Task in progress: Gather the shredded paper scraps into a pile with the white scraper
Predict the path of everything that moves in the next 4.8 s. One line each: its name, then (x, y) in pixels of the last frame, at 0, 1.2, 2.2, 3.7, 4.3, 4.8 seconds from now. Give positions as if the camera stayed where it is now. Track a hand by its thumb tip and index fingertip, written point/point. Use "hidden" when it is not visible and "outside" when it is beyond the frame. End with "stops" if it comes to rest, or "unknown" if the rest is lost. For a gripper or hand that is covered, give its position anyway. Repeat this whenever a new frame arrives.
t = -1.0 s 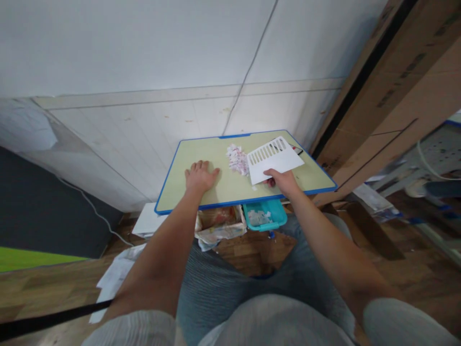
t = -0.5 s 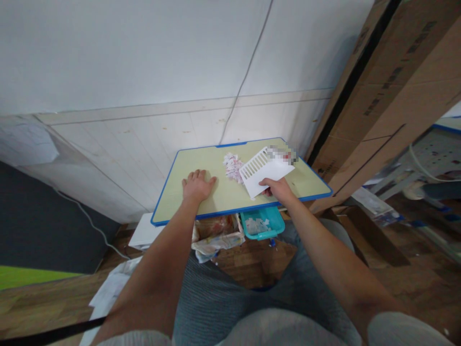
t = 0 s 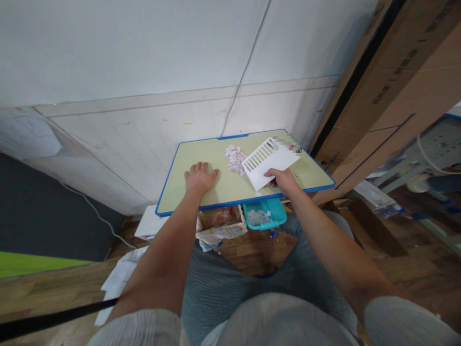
white slotted plastic scraper: (269, 163) (267, 166) (276, 158) (259, 157) (257, 165) (256, 168)
right hand: (265, 174)/(267, 175) (266, 175)/(267, 174) (263, 167)/(266, 170) (251, 170)/(253, 178) (255, 177)/(257, 176) (257, 177)/(257, 176)

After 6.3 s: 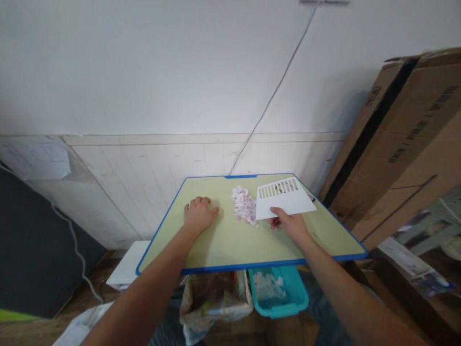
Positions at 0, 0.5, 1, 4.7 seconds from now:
white slotted plastic scraper: (284, 198) (255, 184) (254, 190) (249, 217)
left hand: (215, 208)/(209, 203) (219, 195)/(217, 191) (220, 196)/(219, 193) (222, 194)/(222, 190)
right hand: (267, 207)/(269, 215) (244, 198)/(250, 206) (243, 204)/(249, 214) (238, 252)/(245, 262)

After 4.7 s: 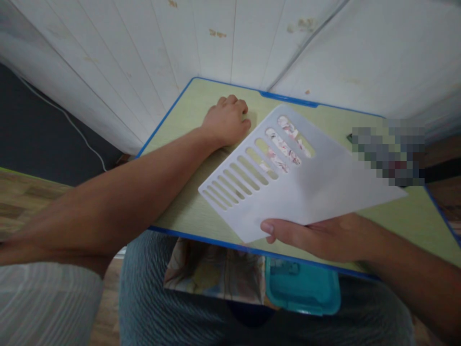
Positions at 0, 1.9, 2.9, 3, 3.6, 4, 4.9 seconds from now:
white slotted plastic scraper: (295, 178) (308, 166) (322, 140) (312, 144) (316, 150) (351, 149) (338, 157)
right hand: (259, 231)/(265, 243) (267, 215)/(280, 235) (288, 170)/(283, 169) (285, 171)/(277, 166) (284, 178)/(265, 164) (290, 185)/(286, 189) (287, 192)/(279, 194)

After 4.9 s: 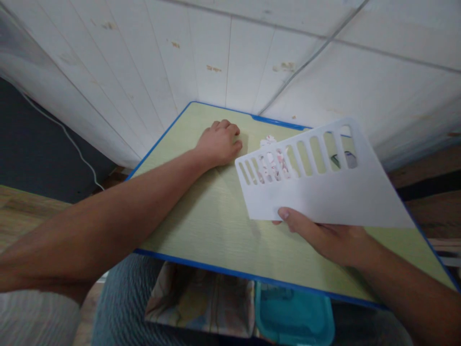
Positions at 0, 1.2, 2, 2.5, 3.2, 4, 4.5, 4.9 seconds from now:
white slotted plastic scraper: (321, 181) (315, 183) (294, 215) (303, 201) (340, 174) (361, 187) (364, 172) (363, 168)
right hand: (277, 212)/(269, 214) (276, 219)/(272, 221) (266, 263)/(246, 244) (267, 246)/(266, 257) (283, 217)/(298, 237) (322, 199)/(319, 214) (326, 190)/(325, 206) (321, 191)/(327, 212)

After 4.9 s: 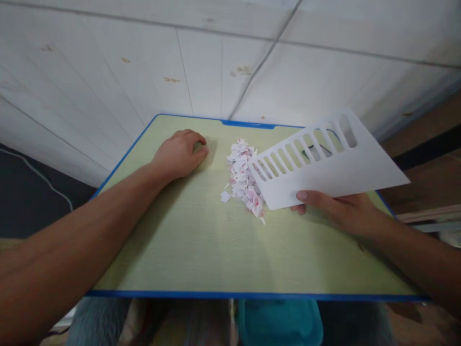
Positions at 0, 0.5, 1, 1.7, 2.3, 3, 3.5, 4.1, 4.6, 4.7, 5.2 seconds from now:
white slotted plastic scraper: (326, 163) (336, 169) (333, 179) (332, 181) (340, 199) (326, 172) (338, 190) (285, 214) (285, 224) (285, 224) (275, 224)
left hand: (204, 150)/(207, 147) (205, 148)/(207, 146) (207, 147)/(208, 144) (207, 146)/(209, 143) (197, 159)/(193, 150) (196, 163)/(192, 152) (202, 172)/(194, 155) (208, 180)/(198, 160) stops
right hand: (292, 191)/(302, 211) (298, 202)/(307, 222) (293, 193)/(292, 206) (297, 198)/(298, 209) (308, 215)/(306, 223) (297, 183)/(294, 184) (306, 199)/(305, 204) (259, 237)/(258, 233) (254, 246)/(257, 243) (252, 250)/(257, 242) (246, 251)/(250, 247)

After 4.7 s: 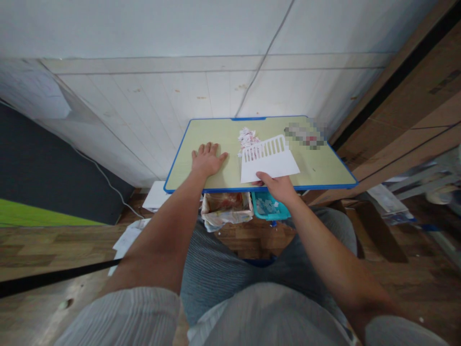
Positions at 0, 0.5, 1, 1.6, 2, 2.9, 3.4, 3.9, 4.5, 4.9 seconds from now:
white slotted plastic scraper: (269, 160) (264, 160) (263, 163) (290, 133) (257, 130) (279, 130) (279, 127) (275, 140) (269, 152) (265, 158)
small white paper scrap: (238, 154) (238, 154) (238, 154) (238, 154) (238, 154) (252, 166) (249, 163) (260, 176) (265, 181) hidden
left hand: (225, 153)/(217, 144) (226, 153)/(217, 145) (225, 153)/(217, 144) (224, 152)/(215, 147) (222, 134)/(220, 130) stops
right hand: (254, 172)/(257, 176) (251, 174)/(253, 177) (251, 177)/(253, 177) (273, 147)/(274, 153) (246, 146)/(251, 155) (266, 157)/(276, 163) (263, 153)/(275, 162) (268, 164)/(274, 167) (268, 172)/(272, 173) (267, 172)/(270, 173)

